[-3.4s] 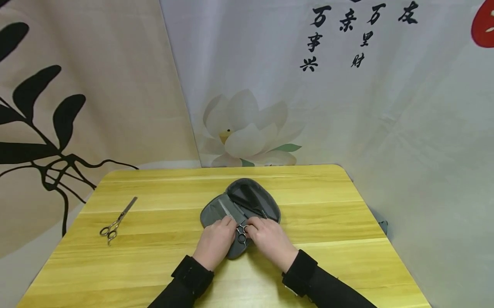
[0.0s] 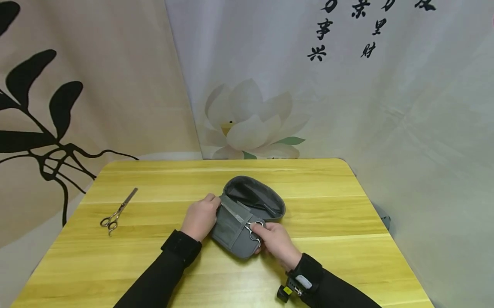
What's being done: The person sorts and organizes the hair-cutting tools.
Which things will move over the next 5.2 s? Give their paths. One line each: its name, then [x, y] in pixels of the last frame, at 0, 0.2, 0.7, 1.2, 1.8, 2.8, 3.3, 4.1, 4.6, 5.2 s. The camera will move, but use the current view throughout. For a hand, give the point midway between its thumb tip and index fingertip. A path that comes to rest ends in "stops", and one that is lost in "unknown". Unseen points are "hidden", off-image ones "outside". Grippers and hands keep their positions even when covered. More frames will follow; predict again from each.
left hand: [214, 203] [214, 204] [218, 205] [238, 233] [238, 225] [222, 232] [140, 213] [114, 219] unknown
right hand: [248, 231] [249, 231] [253, 228] [248, 235] [249, 226] [251, 230] [263, 230] [273, 226] stops

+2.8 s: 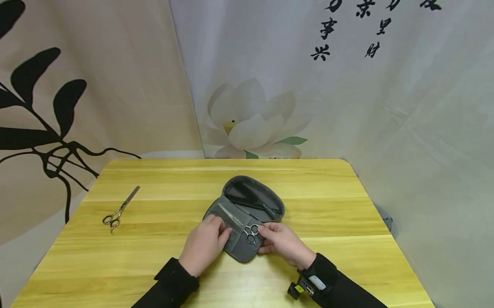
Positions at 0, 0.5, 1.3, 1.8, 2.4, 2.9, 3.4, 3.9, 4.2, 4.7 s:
silver thinning shears: [122, 209] [122, 209] [123, 209] hidden hidden [121, 205] [131, 197] [129, 194] [130, 194] [134, 193]
left hand: [224, 231] [142, 211] [116, 217] unknown
right hand: [252, 230] [265, 230] [274, 226] stops

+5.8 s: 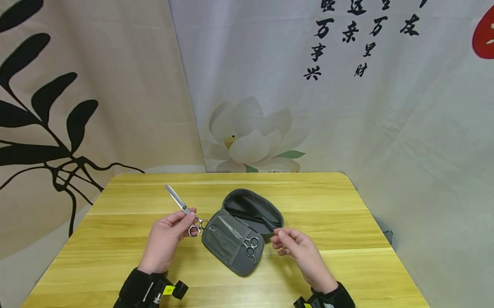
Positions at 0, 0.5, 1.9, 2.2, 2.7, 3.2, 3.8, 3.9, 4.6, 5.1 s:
silver thinning shears: [186, 210] [219, 222] [242, 229] [251, 223] [251, 224] [256, 221] [246, 229] [246, 229] [247, 227] [251, 224]
left hand: [194, 214] [226, 229] [245, 233] [242, 230] [245, 233] [227, 232] [212, 246] [213, 249] [207, 246] [224, 241]
right hand: [273, 233] [266, 235] [257, 244] [262, 239] [262, 239] [266, 239] [258, 245] [257, 245] [258, 244] [261, 242]

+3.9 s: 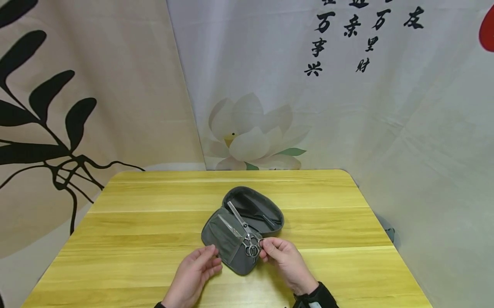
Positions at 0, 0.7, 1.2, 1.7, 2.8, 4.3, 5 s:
grey zip case: [243, 228] [243, 229] [244, 221] [249, 210] stops
silver straight cutting scissors: [239, 234] [239, 234] [242, 227] [247, 213] stops
silver thinning shears: [245, 228] [247, 225] [251, 222] [257, 215] [259, 220] [259, 238] [264, 236]
left hand: [212, 247] [207, 244] [224, 239] [228, 224] [235, 233] stops
right hand: [257, 244] [258, 243] [261, 241] [266, 235] [271, 231] [274, 234] [279, 232]

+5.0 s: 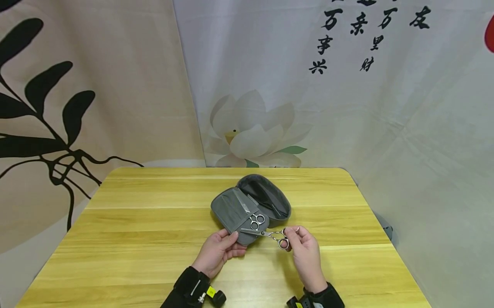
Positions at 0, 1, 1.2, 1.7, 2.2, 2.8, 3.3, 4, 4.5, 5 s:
silver thinning shears: [266, 234] [262, 239] [261, 238] [257, 237] [255, 235] [249, 233] [244, 231] stops
right hand: [282, 231] [277, 243] [275, 245] [272, 246] [265, 245] [259, 240] [255, 244] stops

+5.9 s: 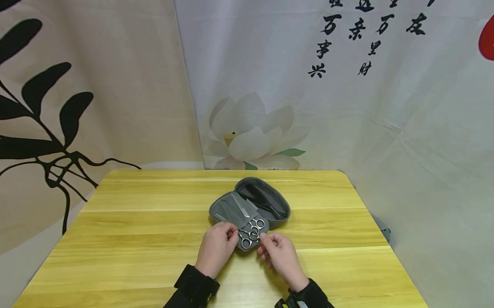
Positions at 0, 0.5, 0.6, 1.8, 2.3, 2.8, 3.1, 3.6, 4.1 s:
left hand: [233, 233] [233, 233] [233, 233] [235, 233] [234, 233] [235, 233] [235, 234] [237, 234] [225, 223]

